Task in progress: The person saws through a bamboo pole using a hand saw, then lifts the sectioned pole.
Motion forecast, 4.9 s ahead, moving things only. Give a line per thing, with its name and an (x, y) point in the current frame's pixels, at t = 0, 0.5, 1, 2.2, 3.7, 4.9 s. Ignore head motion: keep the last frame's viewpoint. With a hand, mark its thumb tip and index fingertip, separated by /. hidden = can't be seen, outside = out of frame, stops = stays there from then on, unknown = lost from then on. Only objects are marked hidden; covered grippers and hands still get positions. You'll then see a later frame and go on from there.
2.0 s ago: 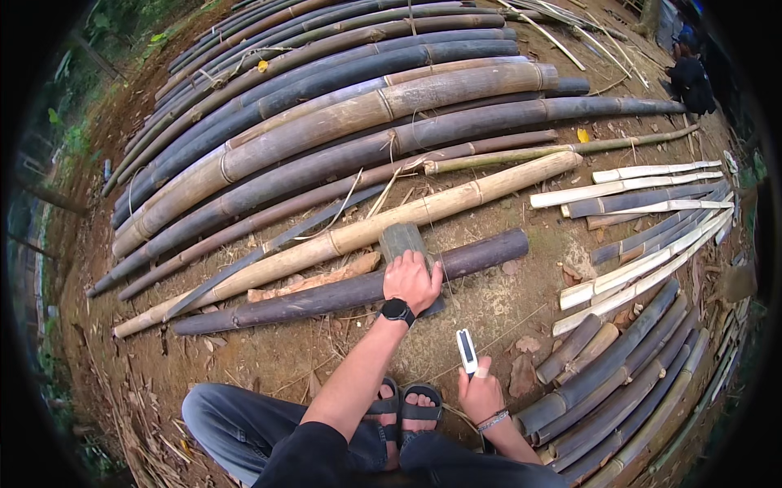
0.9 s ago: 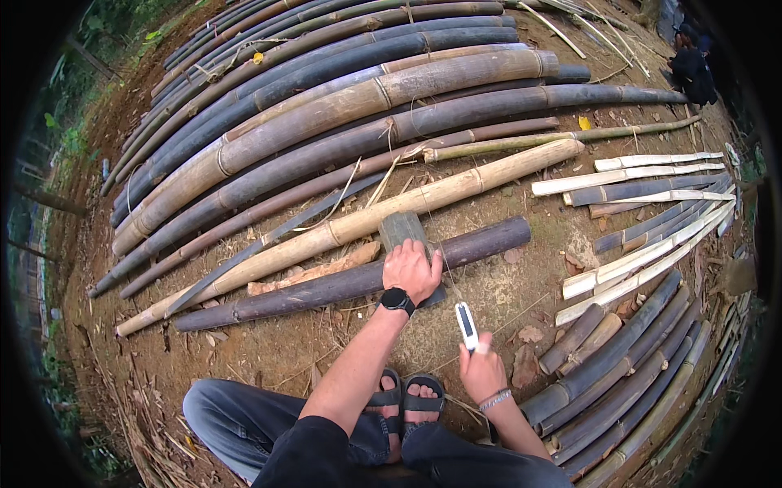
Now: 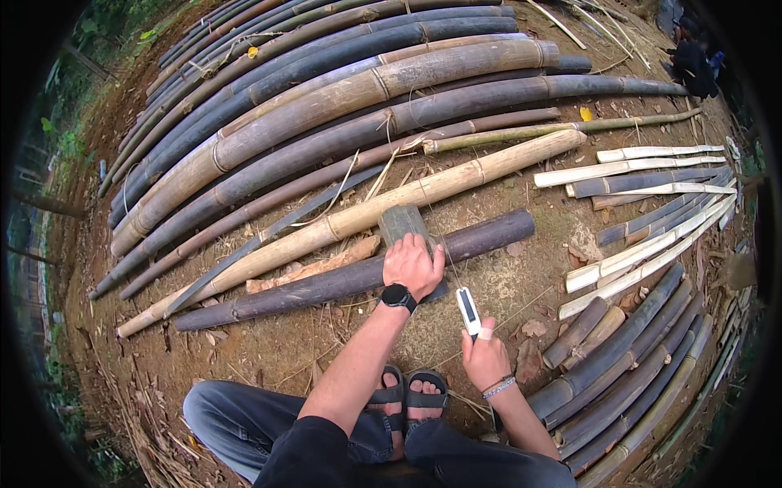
hand saw with white handle: (464, 298) (474, 326) (464, 286) (465, 284) (465, 280) (472, 304)
right hand: (466, 337)/(486, 330) (472, 357)/(490, 350) (465, 329)/(485, 319) (468, 326)/(486, 317) (465, 317)/(485, 309) (472, 340)/(491, 332)

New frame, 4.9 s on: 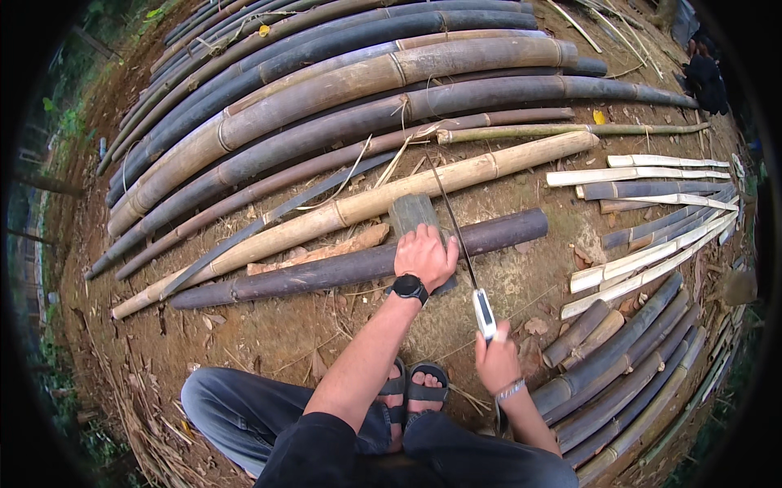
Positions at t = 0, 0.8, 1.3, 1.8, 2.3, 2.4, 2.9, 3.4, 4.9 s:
hand saw with white handle: (480, 299) (477, 295) (477, 303) (478, 298) (480, 304) (483, 314) (547, 314) (567, 321) (562, 310)
short dark purple bamboo pole: (370, 264) (375, 264) (394, 260) (378, 261) (367, 265) (368, 265) (377, 261) (388, 259) (361, 251)
left hand: (452, 240)/(433, 243) (452, 240)/(434, 242) (449, 245)/(433, 240) (452, 238)/(435, 240) (448, 239)/(433, 242) (451, 239)/(437, 242) (456, 239)/(435, 238) (416, 285)/(396, 223) (377, 279)/(357, 229)
right hand: (478, 335)/(498, 328) (473, 330)/(493, 323) (474, 339)/(493, 328) (472, 338)/(492, 329) (475, 338)/(495, 331) (478, 349)/(498, 342) (528, 345)/(539, 342) (543, 347)/(553, 349) (538, 330)/(542, 337)

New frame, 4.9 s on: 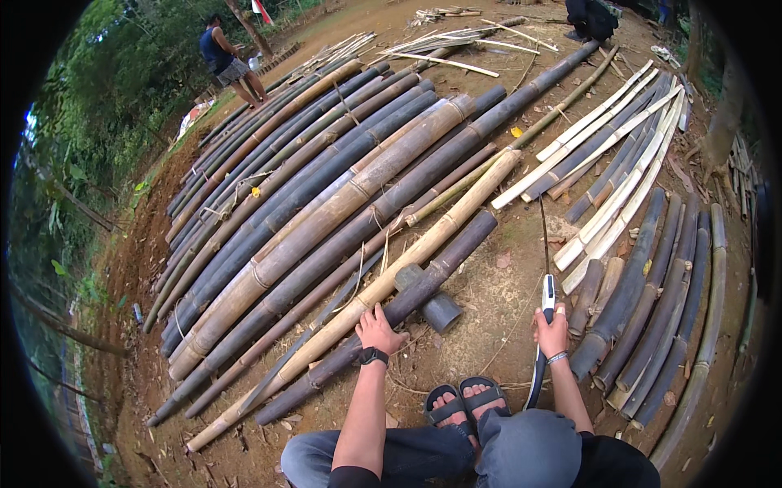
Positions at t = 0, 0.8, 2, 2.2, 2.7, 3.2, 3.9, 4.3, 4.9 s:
hand saw with white handle: (549, 284) (500, 282) (488, 307) (487, 303) (488, 298) (491, 300) (493, 304) (496, 306) (480, 293)
left hand: (404, 335)/(375, 306) (428, 274)/(410, 271) (428, 263)/(423, 275) stops
right hand: (539, 310)/(547, 313) (509, 313)/(515, 295) (499, 332)/(505, 313) (500, 330)/(507, 311) (501, 322)/(508, 306) (505, 325)/(511, 309) (507, 329)/(512, 311) (507, 330)/(515, 314) (497, 317)/(504, 302)

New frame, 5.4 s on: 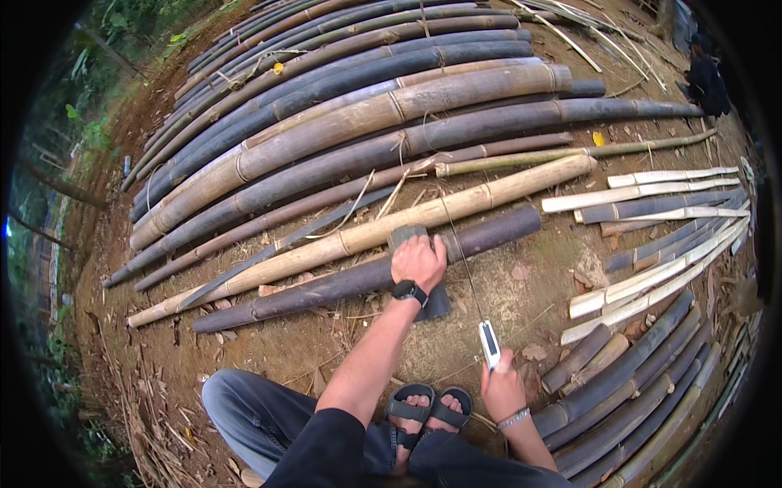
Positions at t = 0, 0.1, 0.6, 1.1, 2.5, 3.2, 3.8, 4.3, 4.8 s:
hand saw with white handle: (486, 331) (477, 299) (479, 319) (484, 321) (481, 328) (485, 330) (471, 278) (489, 339) (473, 284)
right hand: (484, 366)/(501, 353) (478, 339)/(496, 322) (481, 357)/(497, 344) (483, 358)/(502, 342) (482, 363)/(499, 349) (482, 357)/(498, 344) (477, 325)/(494, 307) (484, 360)/(502, 346) (479, 334)/(496, 318)

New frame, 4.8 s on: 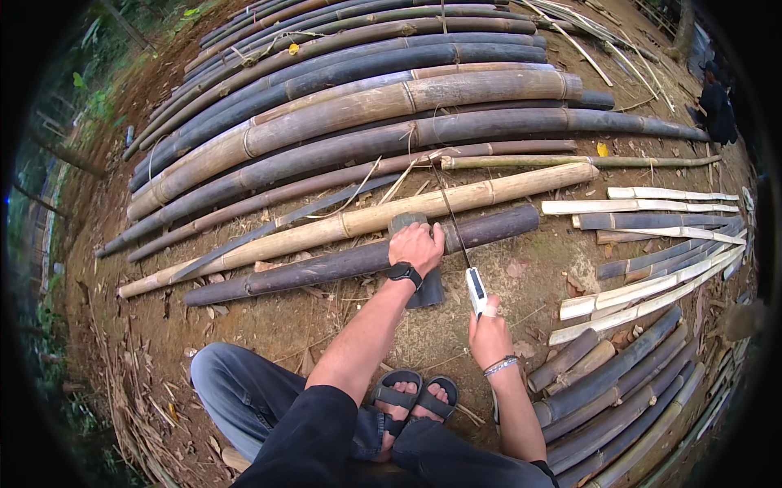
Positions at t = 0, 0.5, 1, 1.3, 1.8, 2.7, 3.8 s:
hand saw with white handle: (473, 277) (483, 327) (477, 290) (475, 288) (479, 315) (473, 281) (474, 283)
right hand: (475, 327)/(493, 312) (480, 351)/(498, 339) (477, 336)/(496, 320) (474, 330)/(493, 316) (477, 346)/(494, 336) (473, 329)/(492, 312) (475, 334)/(493, 322)

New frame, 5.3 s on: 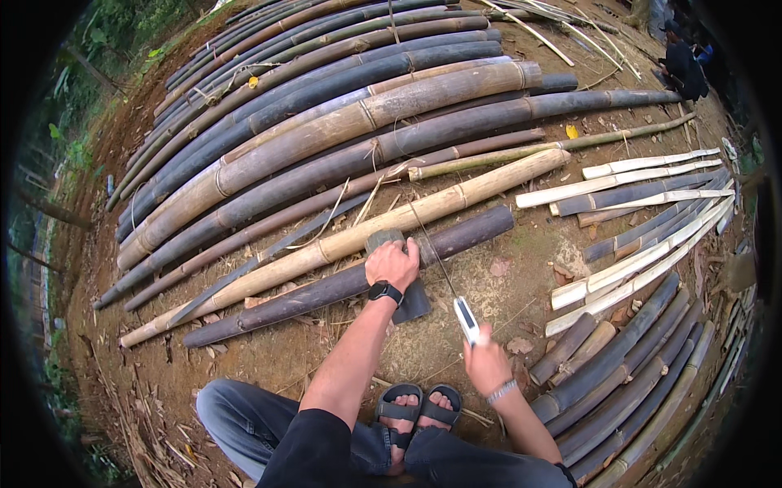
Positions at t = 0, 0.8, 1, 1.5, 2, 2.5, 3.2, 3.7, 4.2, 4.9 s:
hand saw with white handle: (462, 306) (473, 341) (458, 300) (470, 329) (456, 283) (473, 330) (475, 333) (453, 274) (469, 322) (466, 320)
right hand: (466, 346)/(481, 336) (472, 364)/(489, 352) (464, 345)/(482, 331) (470, 353)/(487, 343) (462, 327)/(480, 313) (469, 356)/(486, 344) (473, 358)/(489, 346) (459, 325)/(476, 311) (468, 351)/(485, 338) (467, 349)/(484, 336)

